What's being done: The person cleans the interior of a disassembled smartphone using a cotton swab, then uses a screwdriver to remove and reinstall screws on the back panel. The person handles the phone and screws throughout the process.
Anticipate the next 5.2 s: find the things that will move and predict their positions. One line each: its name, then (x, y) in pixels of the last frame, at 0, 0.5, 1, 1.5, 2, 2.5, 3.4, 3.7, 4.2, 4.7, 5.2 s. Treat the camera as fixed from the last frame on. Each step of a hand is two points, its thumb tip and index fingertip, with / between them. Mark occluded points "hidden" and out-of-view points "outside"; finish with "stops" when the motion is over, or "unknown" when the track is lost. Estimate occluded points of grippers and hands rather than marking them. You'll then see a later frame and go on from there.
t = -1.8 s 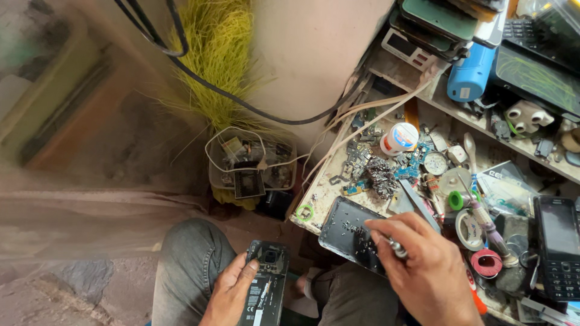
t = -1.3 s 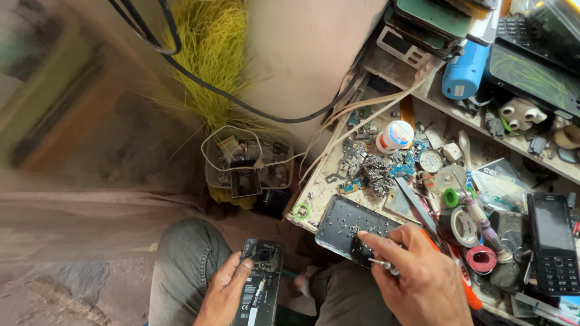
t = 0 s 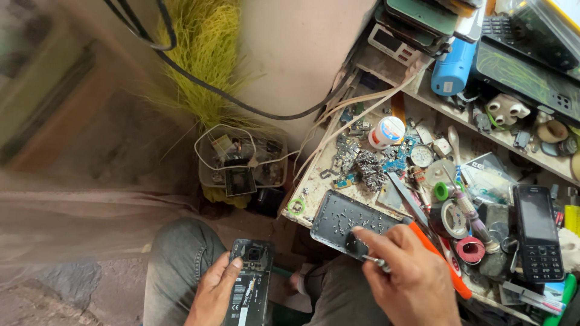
smartphone with back cover removed: (247, 284) (245, 285) (244, 285) (243, 287) (238, 287) (236, 289) (237, 291) (238, 291) (253, 295) outside outside
small precision screwdriver: (380, 264) (384, 260) (394, 250) (386, 254) (442, 256) (388, 251) (372, 235) (368, 233) (418, 275) outside outside
left hand: (238, 262)/(249, 257) (236, 262)/(248, 258) (236, 262)/(247, 258) (234, 261)/(244, 260) (228, 262)/(238, 260) (226, 265)/(238, 263) (226, 264)/(238, 262) (228, 265)/(239, 262) (250, 272)/(247, 239) (293, 307)/(300, 310) (296, 320)/outside
right hand: (370, 261)/(357, 229) (373, 258)/(360, 224) (380, 242)/(375, 219) (372, 246)/(362, 225) (419, 236)/(417, 216) (376, 245)/(368, 224) (360, 230)/(366, 226) (360, 227)/(366, 223) (393, 252)/(396, 259) (301, 324)/(304, 316) outside/(342, 324)

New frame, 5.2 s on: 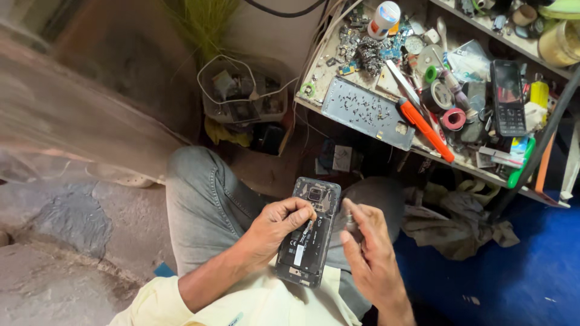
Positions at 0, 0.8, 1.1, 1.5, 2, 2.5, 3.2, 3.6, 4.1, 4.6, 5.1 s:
smartphone with back cover removed: (308, 233) (304, 230) (303, 229) (302, 228) (298, 226) (300, 223) (298, 209) (294, 199) (280, 196) stops
small precision screwdriver: (350, 222) (342, 240) (342, 237) (340, 237) (341, 232) (327, 216) (323, 210) (312, 198) (304, 191) (296, 186) (299, 190)
left hand: (307, 211)/(314, 217) (307, 217)/(310, 222) (305, 215)/(309, 220) (304, 213)/(308, 219) (302, 216)/(307, 214) (297, 225)/(309, 215) (291, 227)/(308, 208) (287, 225)/(302, 201) (274, 216)/(286, 196) (270, 216)/(279, 197) (268, 216)/(275, 200)
right hand: (341, 234)/(347, 204) (332, 239)/(335, 222) (333, 238)/(337, 220) (328, 238)/(332, 220) (332, 233)/(338, 216) (317, 216)/(323, 197) (314, 210)/(317, 193) (312, 200)/(316, 187) (301, 191)/(302, 183) stops

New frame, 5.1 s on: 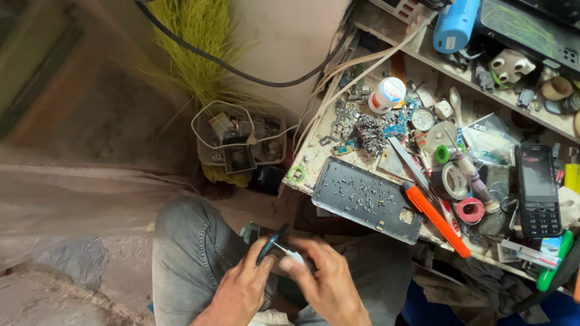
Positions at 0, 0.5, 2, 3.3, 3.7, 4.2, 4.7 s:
smartphone with back cover removed: (272, 249) (271, 251) (295, 300) (295, 254) (293, 251) (293, 266) (287, 266)
small precision screwdriver: (294, 256) (294, 255) (327, 298) hidden hidden hidden hidden
left hand: (262, 274)/(270, 256) (261, 280)/(275, 258) outside/(306, 266) (309, 299)/(268, 222) (308, 299)/(263, 221) (262, 248)/(291, 244) (305, 299)/(268, 219)
right hand: (292, 255)/(294, 249) (295, 259)/(299, 249) (321, 307)/(310, 289) (321, 268)/(311, 258) (322, 267)/(310, 256) (325, 261)/(316, 253) (315, 267)/(309, 252)

